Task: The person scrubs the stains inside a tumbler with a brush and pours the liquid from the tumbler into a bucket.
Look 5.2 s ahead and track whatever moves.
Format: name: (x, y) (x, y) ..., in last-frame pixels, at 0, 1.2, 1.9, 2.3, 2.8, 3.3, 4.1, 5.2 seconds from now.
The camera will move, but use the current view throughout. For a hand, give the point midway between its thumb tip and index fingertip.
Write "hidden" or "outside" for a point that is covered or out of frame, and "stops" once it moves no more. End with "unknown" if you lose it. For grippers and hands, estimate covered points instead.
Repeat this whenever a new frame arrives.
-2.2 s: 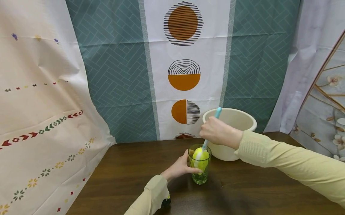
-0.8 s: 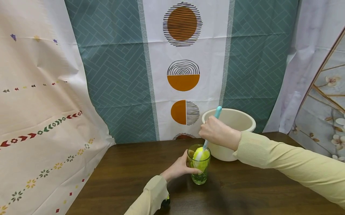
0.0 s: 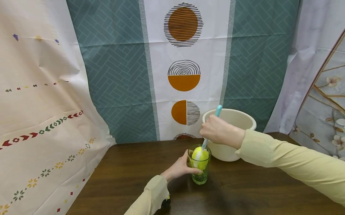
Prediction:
yellow sponge brush with teal handle: (206, 141) (208, 138) (208, 139) (207, 136) (209, 134) (210, 135) stops
right hand: (209, 132) (211, 131) (212, 131) (211, 128) (213, 126) (215, 127) (219, 128) (218, 128)

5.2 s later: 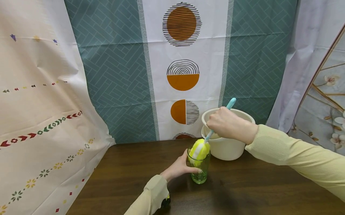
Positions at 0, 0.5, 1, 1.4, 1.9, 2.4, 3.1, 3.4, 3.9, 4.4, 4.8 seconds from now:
yellow sponge brush with teal handle: (210, 134) (209, 137) (208, 140) (207, 144) (206, 147) (206, 148) (207, 148) (207, 147) (208, 140) (208, 136) (210, 134)
right hand: (217, 127) (215, 131) (213, 135) (210, 136) (209, 139) (208, 140) (210, 141) (209, 138) (212, 134) (215, 128) (218, 125)

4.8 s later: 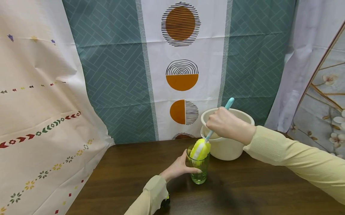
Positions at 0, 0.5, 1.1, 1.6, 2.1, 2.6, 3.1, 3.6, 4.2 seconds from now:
yellow sponge brush with teal handle: (210, 134) (210, 136) (210, 133) (214, 133) (219, 135) (223, 136) (227, 136) (229, 139) (245, 142)
right hand: (217, 125) (217, 129) (218, 129) (223, 129) (230, 134) (234, 137) (238, 138) (238, 141) (254, 147)

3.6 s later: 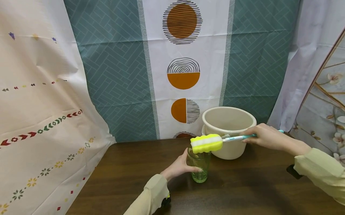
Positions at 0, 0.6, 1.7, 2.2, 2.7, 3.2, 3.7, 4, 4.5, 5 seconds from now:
green glass tumbler: (199, 164) (199, 164) (199, 164) (199, 164) (199, 164) (199, 164) (200, 163) (200, 163) (197, 158) (193, 132)
yellow sponge brush with teal handle: (231, 139) (247, 141) (253, 170) stops
left hand: (196, 160) (197, 161) (197, 161) (197, 161) (197, 162) (198, 162) (197, 162) (197, 162) (195, 157) (192, 129)
right hand: (240, 141) (256, 146) (261, 172) (259, 175) (258, 175) (260, 135) (252, 116) (250, 117) stops

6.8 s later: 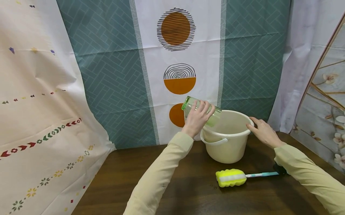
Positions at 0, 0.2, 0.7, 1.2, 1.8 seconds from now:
green glass tumbler: (202, 112) (204, 111) (192, 115) (186, 149) (194, 167)
left hand: (207, 107) (208, 107) (192, 115) (184, 146) (193, 163)

